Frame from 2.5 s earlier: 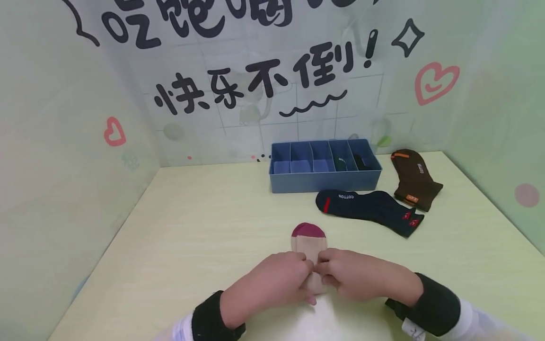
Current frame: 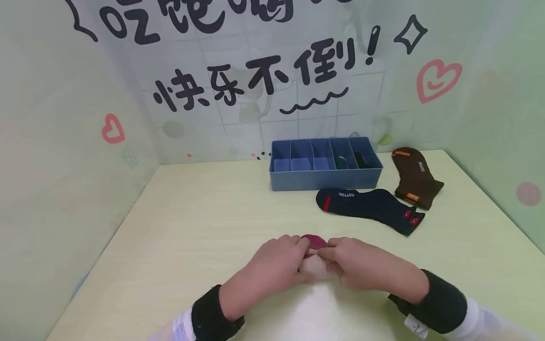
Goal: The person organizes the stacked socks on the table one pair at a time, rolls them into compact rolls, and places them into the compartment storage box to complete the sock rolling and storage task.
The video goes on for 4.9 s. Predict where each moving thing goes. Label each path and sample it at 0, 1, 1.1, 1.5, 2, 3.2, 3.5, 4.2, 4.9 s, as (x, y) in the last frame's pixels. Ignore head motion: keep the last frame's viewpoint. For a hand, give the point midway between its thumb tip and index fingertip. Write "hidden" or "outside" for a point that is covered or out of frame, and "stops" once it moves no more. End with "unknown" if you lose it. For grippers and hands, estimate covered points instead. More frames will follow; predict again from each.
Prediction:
beige socks with maroon toes: (314, 260) (311, 271) (311, 271) (315, 271) (316, 271) (317, 182) (324, 152) (318, 149) hidden
left hand: (303, 265) (298, 259) (299, 259) (308, 270) (311, 271) (303, 169) (302, 148) (309, 161) (312, 169)
right hand: (318, 263) (315, 276) (315, 277) (315, 276) (312, 274) (315, 183) (321, 153) (318, 153) (312, 161)

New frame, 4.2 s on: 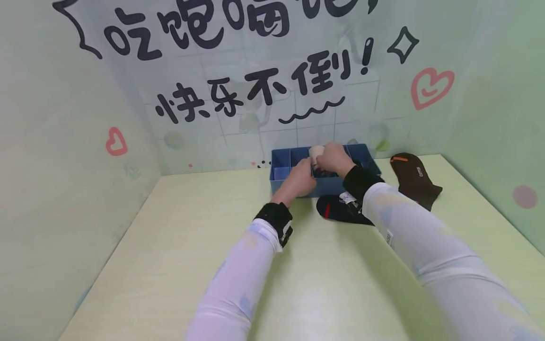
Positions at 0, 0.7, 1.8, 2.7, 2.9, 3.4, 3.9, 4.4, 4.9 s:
beige socks with maroon toes: (317, 156) hidden (319, 169) stops
navy socks with red accents: (355, 213) (355, 213) (352, 215) (305, 246) (303, 246) (303, 250) (307, 251) (311, 242) (305, 248)
left hand: (308, 168) (311, 176) (325, 217) (287, 233) (289, 233) (298, 230) (300, 231) (303, 279) (308, 296)
right hand: (316, 160) (311, 168) (361, 218) (317, 290) (320, 288) (318, 288) (320, 290) stops

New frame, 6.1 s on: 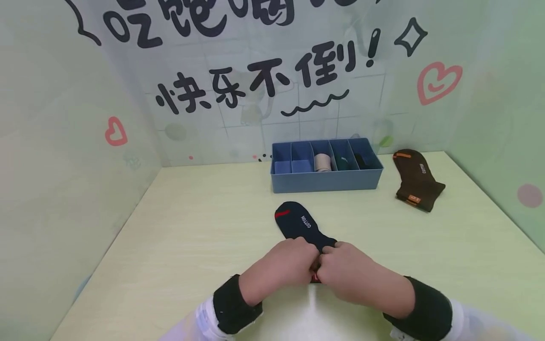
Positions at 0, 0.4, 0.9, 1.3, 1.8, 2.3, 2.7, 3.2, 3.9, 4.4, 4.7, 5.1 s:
navy socks with red accents: (313, 237) (311, 236) (310, 235) (308, 234) (306, 233) (305, 231) (303, 228) (307, 236) stops
left hand: (302, 267) (302, 267) (304, 266) (303, 265) (303, 264) (304, 260) (308, 259) (316, 274) (314, 271) (308, 268) stops
right hand: (321, 272) (320, 273) (320, 267) (322, 262) (321, 266) (319, 260) (318, 261) (317, 265) (330, 272) (327, 269) (326, 265) (326, 263)

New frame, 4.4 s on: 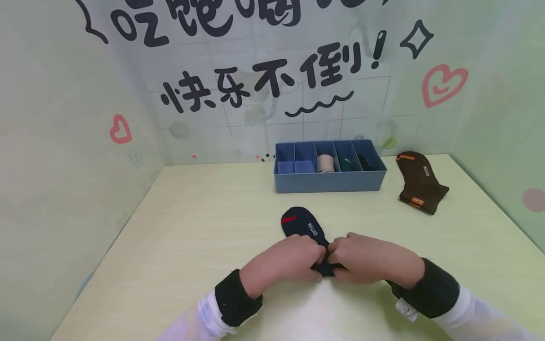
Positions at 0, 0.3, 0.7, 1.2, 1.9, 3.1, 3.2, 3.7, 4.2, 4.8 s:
left hand: (310, 269) (311, 268) (310, 266) (311, 261) (312, 265) (307, 255) (307, 256) (310, 258) (309, 255) (309, 252)
right hand: (330, 270) (329, 266) (329, 263) (329, 262) (324, 259) (323, 255) (323, 253) (322, 254) (320, 250) (324, 253)

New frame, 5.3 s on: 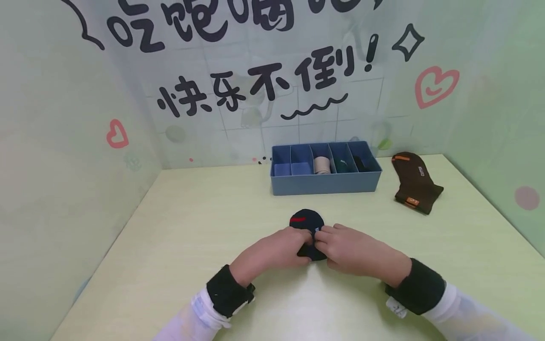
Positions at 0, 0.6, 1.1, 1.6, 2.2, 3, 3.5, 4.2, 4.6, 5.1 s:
navy socks with red accents: (311, 234) (308, 234) (305, 235) (307, 239) (317, 257) (319, 257) (316, 254) (318, 253) stops
left hand: (304, 253) (304, 250) (300, 252) (300, 251) (311, 265) (310, 260) (307, 259) (310, 252) (310, 249) (307, 248)
right hand: (318, 249) (317, 245) (315, 247) (314, 251) (322, 264) (325, 256) (323, 262) (317, 253) stops

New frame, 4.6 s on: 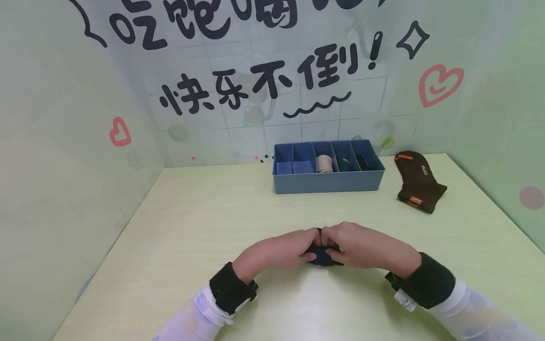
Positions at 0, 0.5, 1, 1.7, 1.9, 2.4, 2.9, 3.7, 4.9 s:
navy socks with red accents: (322, 252) (320, 249) (320, 249) (316, 253) (310, 255) (318, 254) (315, 263) (317, 266) (302, 207)
left hand: (312, 248) (309, 247) (309, 250) (305, 252) (304, 250) (302, 255) (303, 265) (307, 266) (293, 213)
right hand: (322, 250) (324, 252) (321, 251) (320, 253) (316, 253) (319, 251) (317, 255) (319, 261) (311, 222)

